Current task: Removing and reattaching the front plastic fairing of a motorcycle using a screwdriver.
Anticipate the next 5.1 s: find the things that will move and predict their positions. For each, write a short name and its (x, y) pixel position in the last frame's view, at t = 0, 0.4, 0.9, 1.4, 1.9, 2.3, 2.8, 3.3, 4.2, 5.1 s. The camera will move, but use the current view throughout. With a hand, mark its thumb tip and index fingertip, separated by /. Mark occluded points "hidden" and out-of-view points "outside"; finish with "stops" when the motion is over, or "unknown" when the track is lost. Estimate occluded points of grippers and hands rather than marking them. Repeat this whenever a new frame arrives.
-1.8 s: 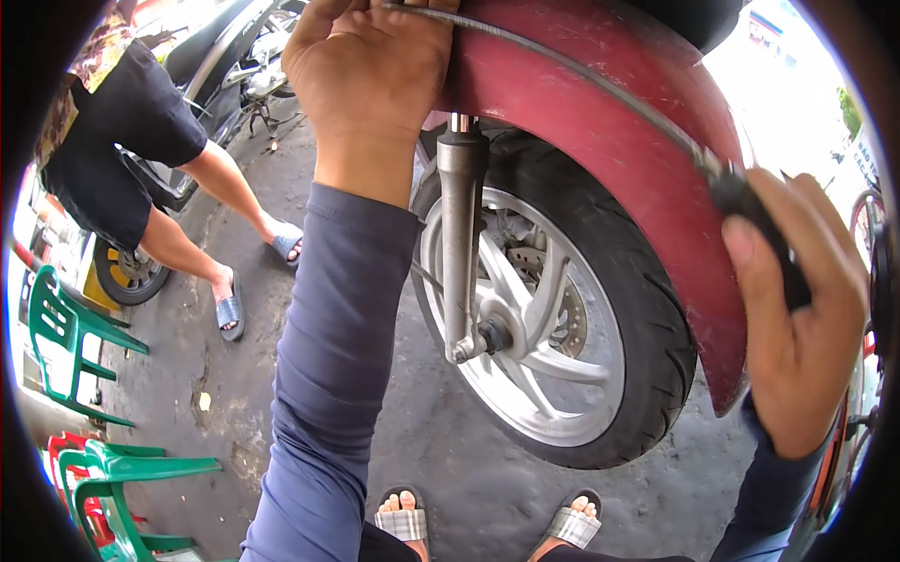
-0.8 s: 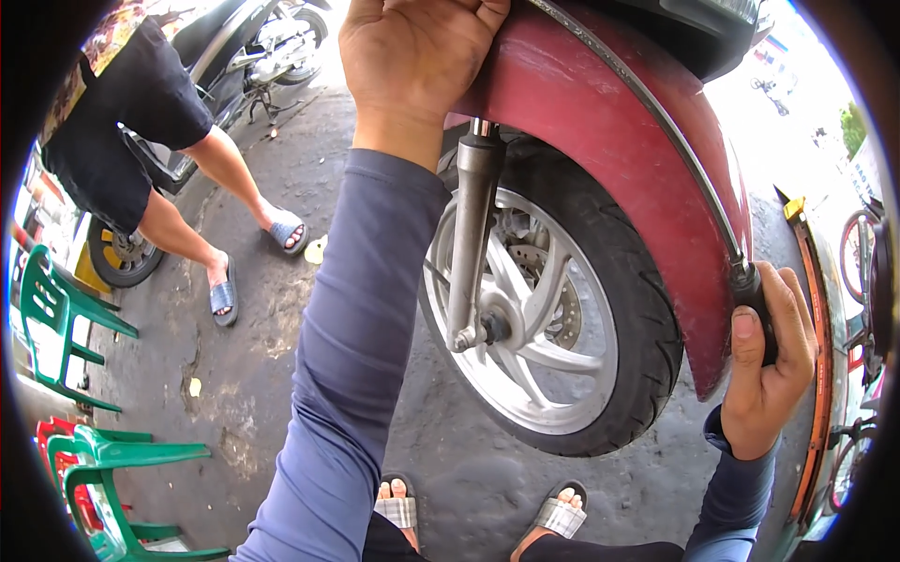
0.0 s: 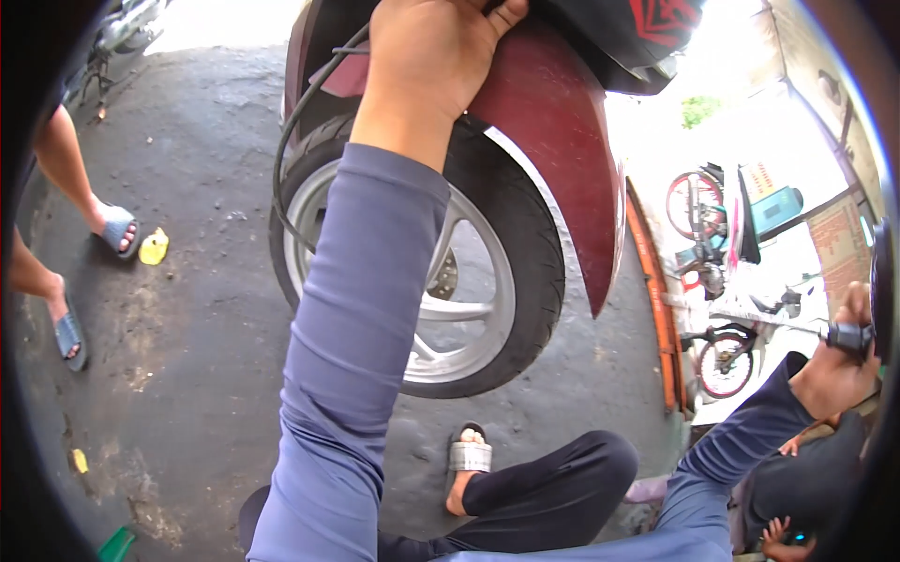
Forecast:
black-handled screwdriver: (535, 170) (215, 78) (280, 61) (346, 38) (356, 44) (338, 54) (344, 44) (340, 14) outside outside
left hand: outside (675, 178)/(632, 128) (701, 133)/(656, 90) (699, 132)/(660, 97) (697, 134)/(666, 95) (690, 126)/(650, 77) (695, 136)/(659, 82) (696, 145)/(670, 92) (703, 145)/(668, 100) (710, 153)/(689, 111)

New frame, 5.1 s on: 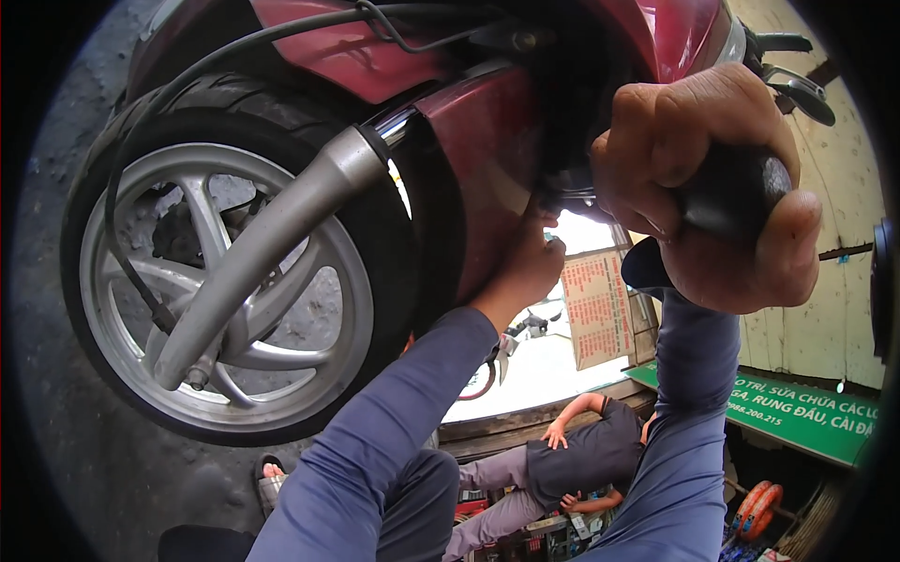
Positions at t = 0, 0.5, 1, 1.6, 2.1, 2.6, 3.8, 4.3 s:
black-handled screwdriver: (724, 194) (656, 117) (769, 323) (372, 372) (385, 300) (532, 202) (528, 206) (502, 380)
scooter front wheel with red fender: (302, 225) (302, 225) (327, 237) (266, 214) (199, 195) (237, 301) stops
left hand: (554, 249)/(547, 208) (546, 242)/(553, 208) (525, 274)/(530, 216) (476, 449)/(488, 416) (470, 312)/(570, 210) (526, 171)/(523, 166) (528, 180)/(538, 175) (469, 415)/(457, 420)
right hand: (853, 247)/(677, 153) (836, 115)/(601, 57) (855, 317)/(834, 279) (372, 416)/(356, 385) (375, 310)/(382, 287) (524, 183)/(587, 187) (529, 180)/(584, 192) (550, 357)/(543, 355)

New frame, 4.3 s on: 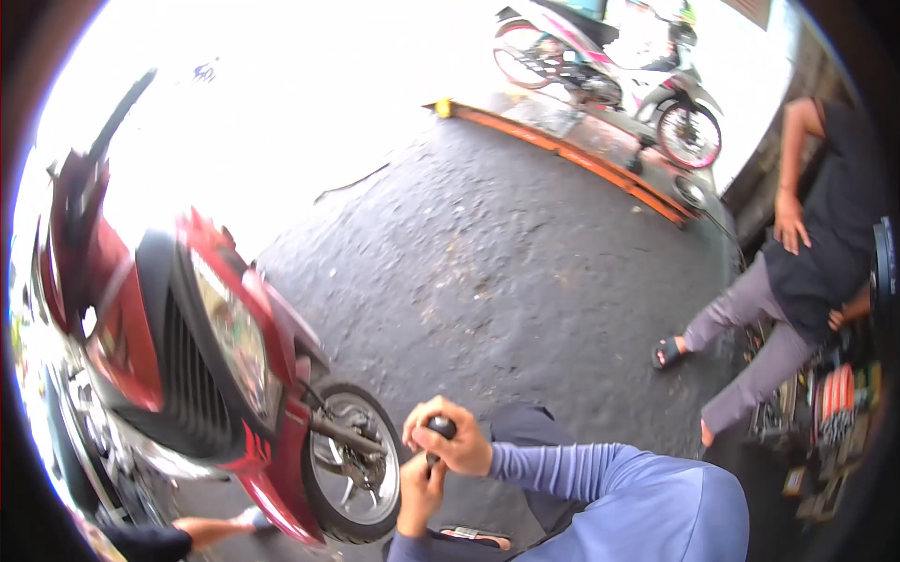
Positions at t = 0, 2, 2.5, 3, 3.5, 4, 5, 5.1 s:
black-handled screwdriver: (437, 436) hidden (761, 377) (734, 478) outside (468, 439) (372, 483) (372, 483)
yellow and blue screwdriver: hidden hidden (775, 339) (769, 382) (609, 409) (370, 401) (337, 411) (338, 410)
left hand: (439, 460)/(436, 464) (723, 305)/(712, 300) (780, 364)/(770, 345) (767, 442)/(754, 439) (629, 561)/(618, 561) (481, 433)/(474, 426) (365, 411)/(343, 416) (365, 408)/(342, 415)
right hand: (412, 440)/(414, 433) (791, 379)/(788, 381) (789, 341)/(787, 353) (760, 376)/(752, 388) (633, 412)/(630, 402) (385, 411)/(372, 412) (301, 391)/(297, 394) (299, 390)/(296, 394)

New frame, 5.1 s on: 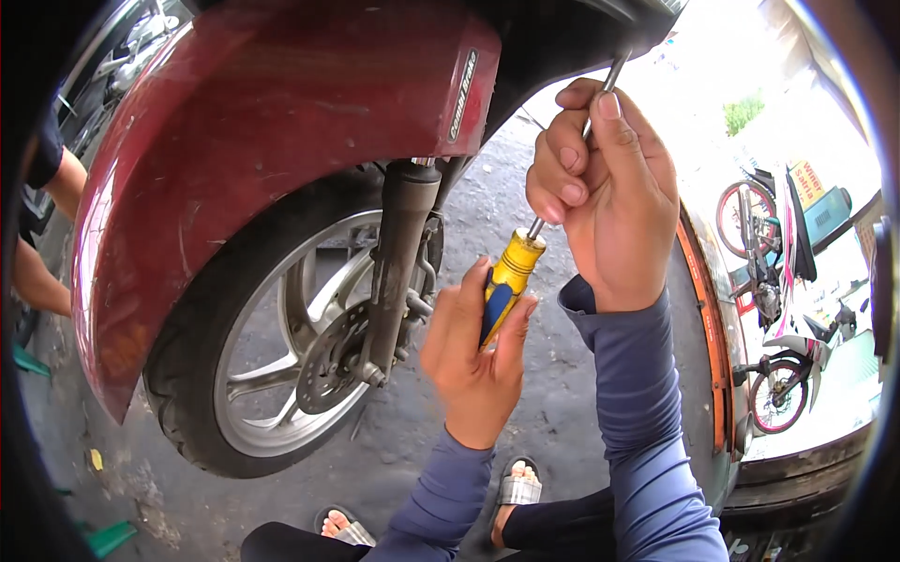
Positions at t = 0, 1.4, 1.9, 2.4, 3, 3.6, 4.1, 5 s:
yellow and blue screwdriver: (536, 229) (535, 227) (524, 218) (668, 206) (540, 230) (523, 205) (637, 229) (542, 184)
left hand: (523, 293)/(482, 256) (525, 291)/(492, 246) (519, 286)/(488, 241) (672, 269)/(660, 221) (529, 289)/(506, 243) (512, 263)/(491, 217) (641, 289)/(630, 240) (542, 235)/(540, 195)
right hand: (622, 92)/(564, 97) (626, 72)/(580, 34) (626, 66)/(591, 28) (643, 70)/(607, 68) (627, 86)/(587, 50) (613, 68)/(578, 41) (633, 68)/(603, 77) (650, 49)/(598, 53)

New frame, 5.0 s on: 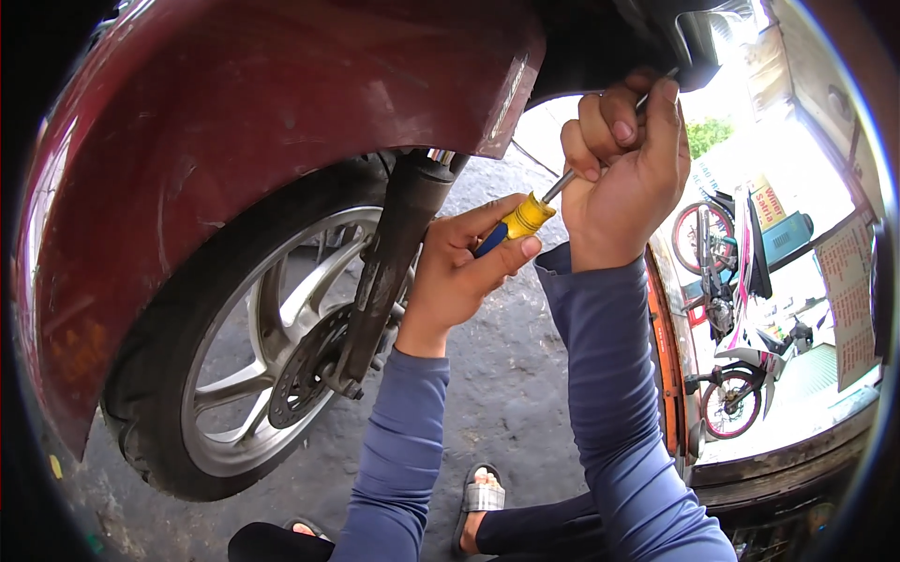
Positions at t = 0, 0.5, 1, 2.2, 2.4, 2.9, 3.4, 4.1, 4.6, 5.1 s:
yellow and blue screwdriver: (548, 197) (606, 244) (593, 246) (569, 246) (568, 252) (576, 262) (581, 238) (595, 297) (565, 219) (593, 189)
left hand: (538, 247)/(533, 206) (595, 301)/(568, 248) (583, 301)/(556, 243) (550, 313)/(535, 255) (548, 322)/(532, 259) (555, 329)/(535, 268) (562, 307)/(545, 249) (659, 123)/(638, 74) (723, 68)/(669, 33) (624, 32)/(585, 8)
right hand: (681, 86)/(630, 80) (695, 100)/(645, 103) (684, 111)/(635, 109) (662, 130)/(627, 129) (658, 129)/(623, 132) (648, 134)/(622, 139) (658, 110)/(625, 112) (609, 227)/(588, 237) (649, 109)/(596, 112) (632, 66)/(605, 69)

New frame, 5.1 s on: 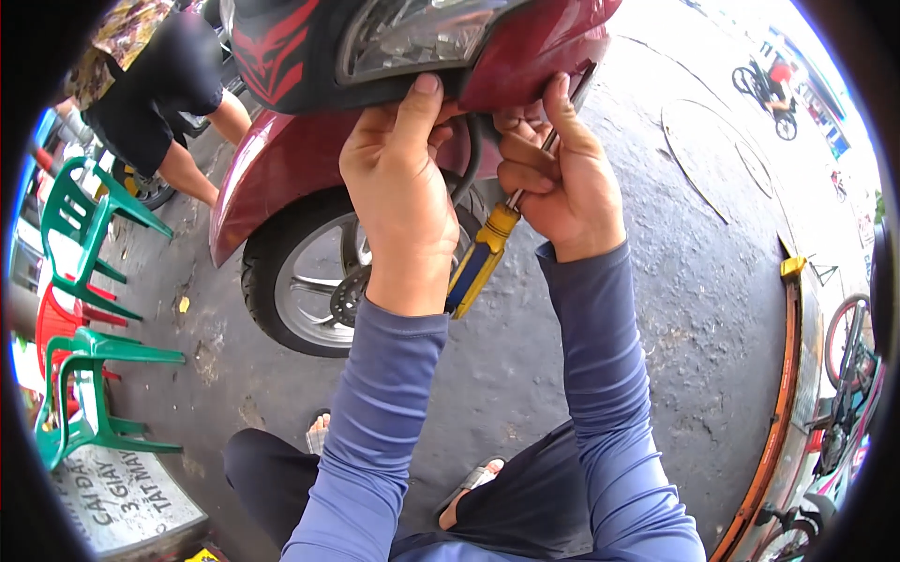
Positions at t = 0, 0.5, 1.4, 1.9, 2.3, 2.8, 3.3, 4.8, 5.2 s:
yellow and blue screwdriver: (512, 205) (506, 213) (358, 232) (421, 178) hidden hidden hidden (456, 309) hidden
left hand: (436, 81)/(425, 74) (425, 95)/(414, 89) (327, 292)/(325, 246) (353, 297)/(359, 242) (357, 317)/(397, 266) (343, 307)/(370, 247) (332, 299)/(350, 232) (423, 380)/(478, 354) (477, 157)/(507, 112)
right hand: (571, 79)/(525, 94) (567, 93)/(504, 96) (415, 120)/(433, 138) (483, 122)/(522, 119) (538, 149)/(573, 131) (534, 144)/(557, 133) (539, 133)/(566, 130) (474, 184)/(498, 201) (574, 193)/(613, 225)

